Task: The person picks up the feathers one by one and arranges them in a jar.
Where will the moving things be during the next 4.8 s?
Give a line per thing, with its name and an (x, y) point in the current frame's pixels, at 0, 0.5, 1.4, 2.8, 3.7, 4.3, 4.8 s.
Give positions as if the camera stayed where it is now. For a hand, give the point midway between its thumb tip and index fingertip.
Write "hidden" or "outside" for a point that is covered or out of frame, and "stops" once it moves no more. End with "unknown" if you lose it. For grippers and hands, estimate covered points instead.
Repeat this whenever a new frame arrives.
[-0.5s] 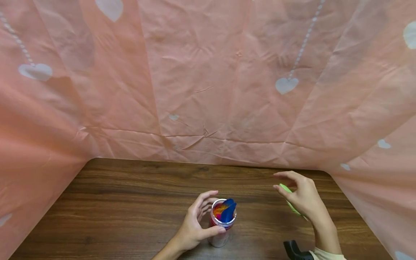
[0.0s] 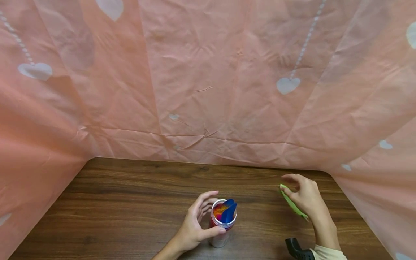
light green feather: (292, 203) (292, 203) (293, 202) (293, 203) (298, 202) (296, 195) (295, 187)
right hand: (285, 184) (291, 184) (296, 189) (297, 194) (304, 190) (307, 185) (304, 178)

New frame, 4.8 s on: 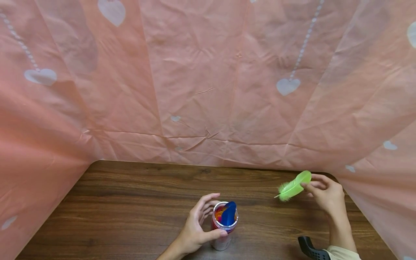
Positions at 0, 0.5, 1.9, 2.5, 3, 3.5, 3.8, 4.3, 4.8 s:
light green feather: (294, 186) (291, 181) (282, 179) (274, 184) (265, 194) (248, 198) (239, 206) (230, 215) (230, 218)
right hand: (307, 180) (303, 175) (295, 172) (288, 176) (279, 182) (262, 187) (251, 191) (239, 200) (238, 204)

